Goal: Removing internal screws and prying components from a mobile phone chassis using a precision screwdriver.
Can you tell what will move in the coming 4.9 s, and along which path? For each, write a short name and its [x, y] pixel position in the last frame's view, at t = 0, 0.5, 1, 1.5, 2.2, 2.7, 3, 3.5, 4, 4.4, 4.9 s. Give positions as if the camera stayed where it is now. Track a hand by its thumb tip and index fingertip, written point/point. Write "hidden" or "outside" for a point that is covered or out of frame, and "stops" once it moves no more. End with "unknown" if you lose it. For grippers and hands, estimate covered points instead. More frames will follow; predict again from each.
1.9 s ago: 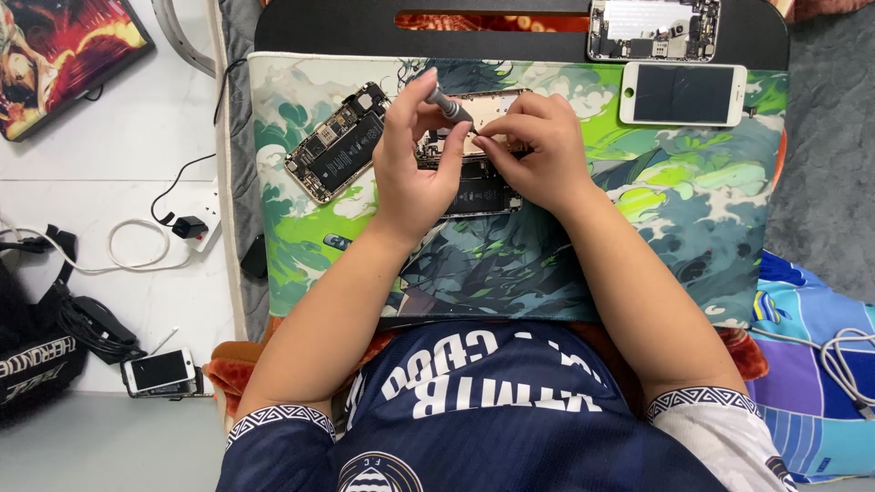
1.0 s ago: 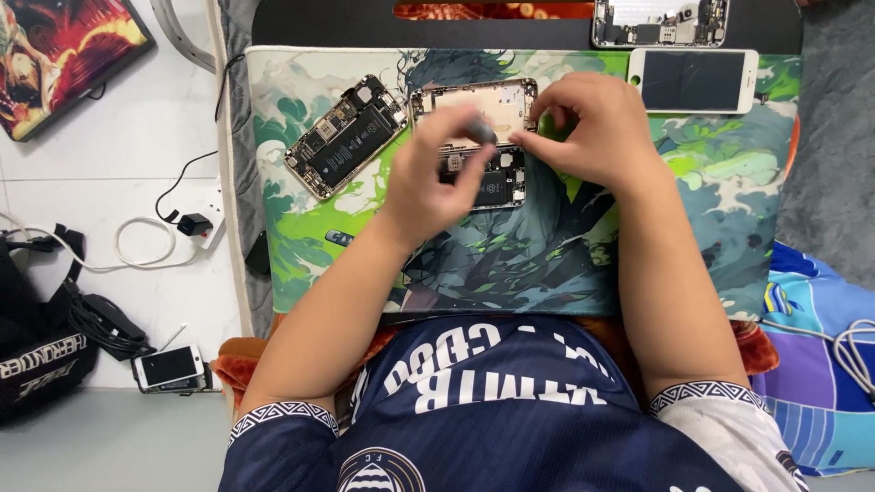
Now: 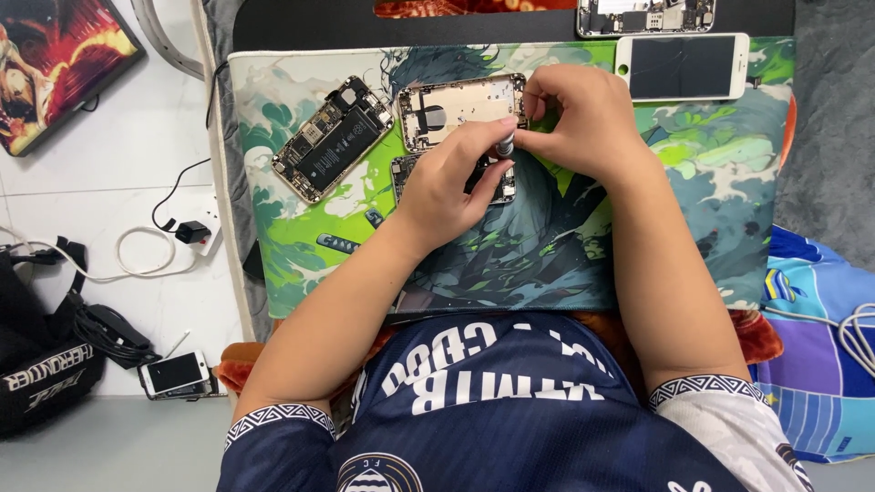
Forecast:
grey precision screwdriver: [502, 146] [508, 160] hidden hidden hidden hidden [520, 153] [453, 105] [451, 107] [458, 115] [460, 115]
left hand: [508, 164]/[509, 127] [525, 155]/[519, 149] [533, 154]/[519, 159] [518, 159]/[538, 154] [539, 157]/[528, 164] [527, 158]/[531, 167] [518, 160]/[534, 135] [462, 119]/[448, 76] [457, 120]/[427, 80] [469, 126]/[447, 91] [486, 140]/[500, 118]
right hand: [524, 129]/[538, 119] [519, 140]/[534, 122] [519, 140]/[517, 124] [521, 131]/[513, 135] [513, 137]/[508, 134] [517, 138]/[506, 132] [527, 137]/[505, 135] [497, 143]/[498, 136] [483, 135]/[486, 117] [481, 130]/[485, 127] [491, 132]/[503, 131]

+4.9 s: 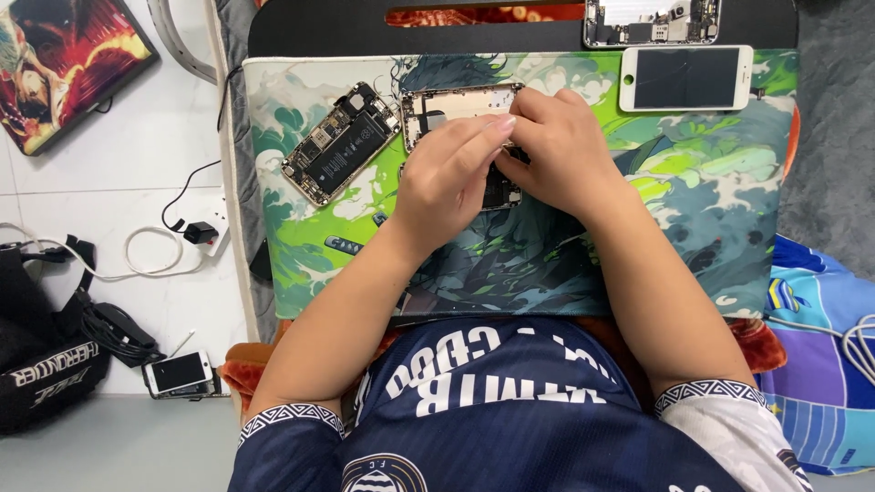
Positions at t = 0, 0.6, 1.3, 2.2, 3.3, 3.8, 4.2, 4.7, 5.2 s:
grey precision screwdriver: [470, 121] [472, 122] [510, 155] [518, 163] [524, 167] hidden hidden hidden [524, 162]
left hand: [495, 146]/[509, 124] [482, 137]/[461, 101] [517, 171]/[515, 132] [520, 176]/[529, 142] [524, 173]/[539, 175] [547, 189]/[552, 180] [546, 193]/[550, 181] [529, 178]/[544, 182] [530, 170]/[545, 132]
right hand: [498, 138]/[511, 138] [503, 145]/[511, 108] [520, 156]/[547, 158] [529, 156]/[548, 159] [529, 153]/[545, 158] [529, 153]/[545, 161] [532, 154]/[542, 161] [529, 155]/[545, 159] [529, 156]/[560, 157]

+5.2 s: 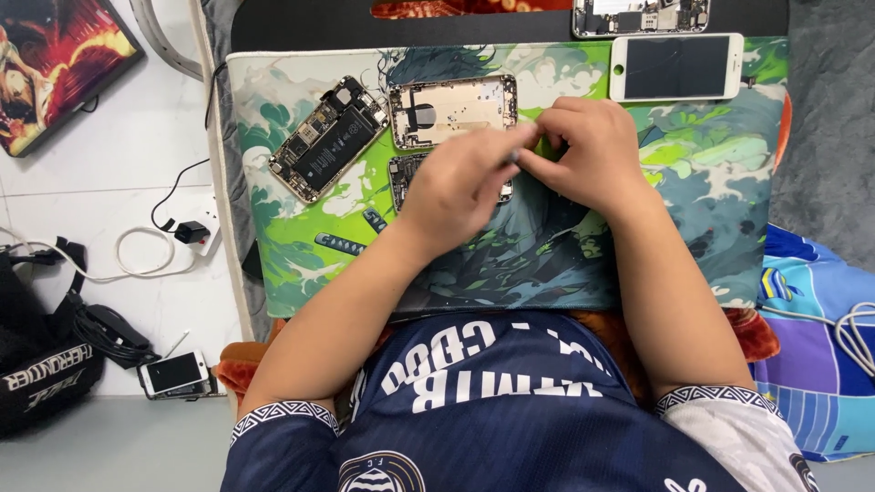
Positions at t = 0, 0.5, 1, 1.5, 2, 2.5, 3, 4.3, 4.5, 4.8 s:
grey precision screwdriver: [513, 156] [425, 88] [434, 94] [431, 94] [424, 95] [429, 102] [460, 122] [480, 133] [474, 129] [466, 119]
left hand: [519, 164]/[533, 126] [436, 108]/[412, 55] [441, 112]/[426, 62] [440, 110]/[424, 62] [440, 112]/[407, 66] [444, 116]/[405, 72] [474, 139]/[437, 90] [490, 146]/[481, 99] [483, 144]/[466, 93] [477, 139]/[453, 90]
right hand: [520, 150]/[551, 150] [501, 170]/[534, 154] [502, 170]/[535, 154] [507, 170]/[534, 154] [490, 211]/[497, 128] [485, 201]/[498, 135] [492, 148]/[495, 138] [495, 153]/[500, 152] [493, 161]/[496, 140] [545, 105]/[545, 81]

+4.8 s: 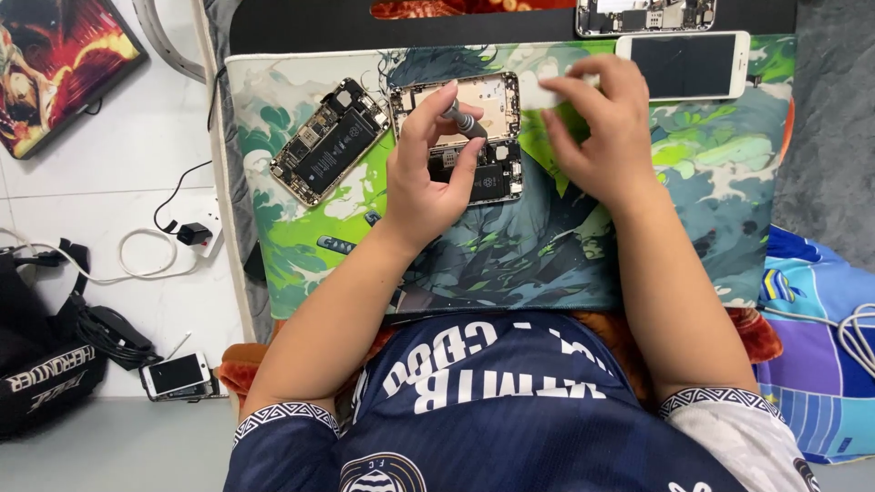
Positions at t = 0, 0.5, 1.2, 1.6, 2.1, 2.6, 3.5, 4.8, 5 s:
grey precision screwdriver: [465, 122] [481, 126] [495, 138] [504, 156] [513, 164] [513, 164] [518, 170] hidden hidden
left hand: [476, 141]/[452, 93] [491, 144]/[475, 96] [502, 158]/[496, 112] [513, 172]/[513, 125] [520, 175]/[528, 134] [520, 174]/[528, 134] [526, 177]/[528, 174] [534, 188]/[544, 183] [546, 193]/[547, 187]
right hand: [545, 106]/[544, 83] [537, 103]/[532, 58] [541, 102]/[531, 62] [525, 200]/[536, 157] [510, 203]/[534, 169] [509, 205]/[533, 169] [512, 200]/[536, 163] [517, 193]/[534, 167] [524, 194]/[536, 165]

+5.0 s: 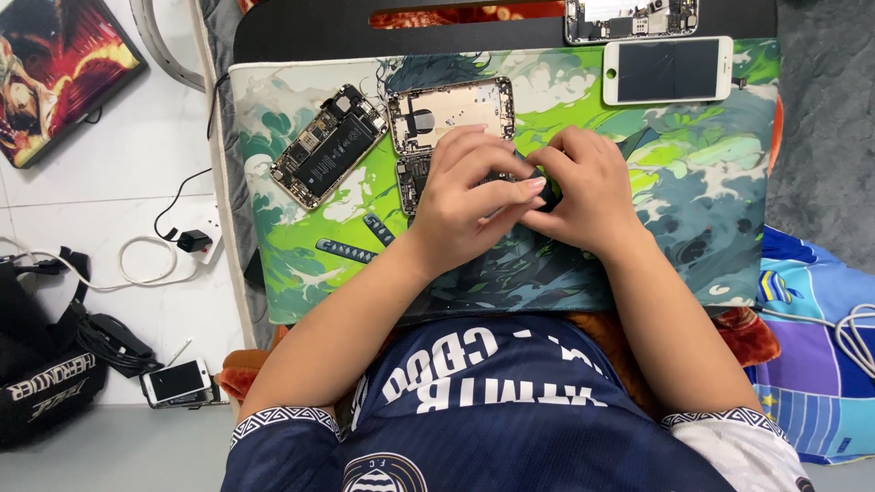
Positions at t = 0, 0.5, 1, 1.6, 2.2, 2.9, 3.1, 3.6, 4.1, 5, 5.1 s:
grey precision screwdriver: hidden hidden [519, 170] [416, 91] [430, 92] [389, 88] [398, 92] [399, 93] [411, 97] [436, 109] [438, 111]
left hand: [541, 192]/[543, 187] [534, 191]/[542, 178] [526, 180]/[538, 140] [429, 110]/[397, 57] [440, 114]/[422, 64] [417, 96]/[356, 65] [426, 102]/[364, 65] [427, 101]/[368, 64] [432, 106]/[378, 67] [456, 127]/[418, 79] [457, 128]/[422, 80]
right hand: [521, 194]/[532, 166] [510, 193]/[533, 165] [510, 195]/[536, 172] [508, 203]/[528, 170] [506, 202]/[528, 171] [457, 140]/[471, 128] [450, 126]/[459, 123] [457, 125]/[459, 132] [458, 125]/[461, 121] [464, 138]/[467, 139] [463, 139]/[467, 141]

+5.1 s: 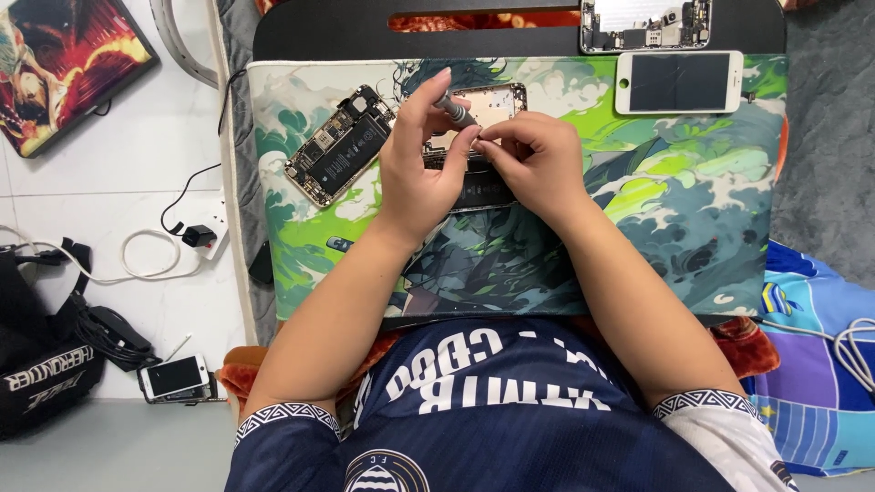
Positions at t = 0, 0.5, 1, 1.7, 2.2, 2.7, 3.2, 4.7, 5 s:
grey precision screwdriver: [457, 112] [451, 110] [449, 112] [526, 169] [531, 170] [535, 189] hidden hidden hidden
left hand: [474, 129]/[444, 81] [469, 126]/[436, 78] [471, 131]/[425, 83] [537, 186]/[540, 140] [539, 184]/[546, 142] [542, 194]/[552, 172] [539, 196]/[550, 196] [554, 206]/[552, 200] [544, 200]/[546, 207]
right hand: [477, 142]/[481, 143] [476, 157]/[483, 119] [538, 176]/[541, 162] [515, 208]/[545, 192] [515, 208]/[545, 196] [521, 201]/[546, 197] [524, 199]/[544, 192] stops

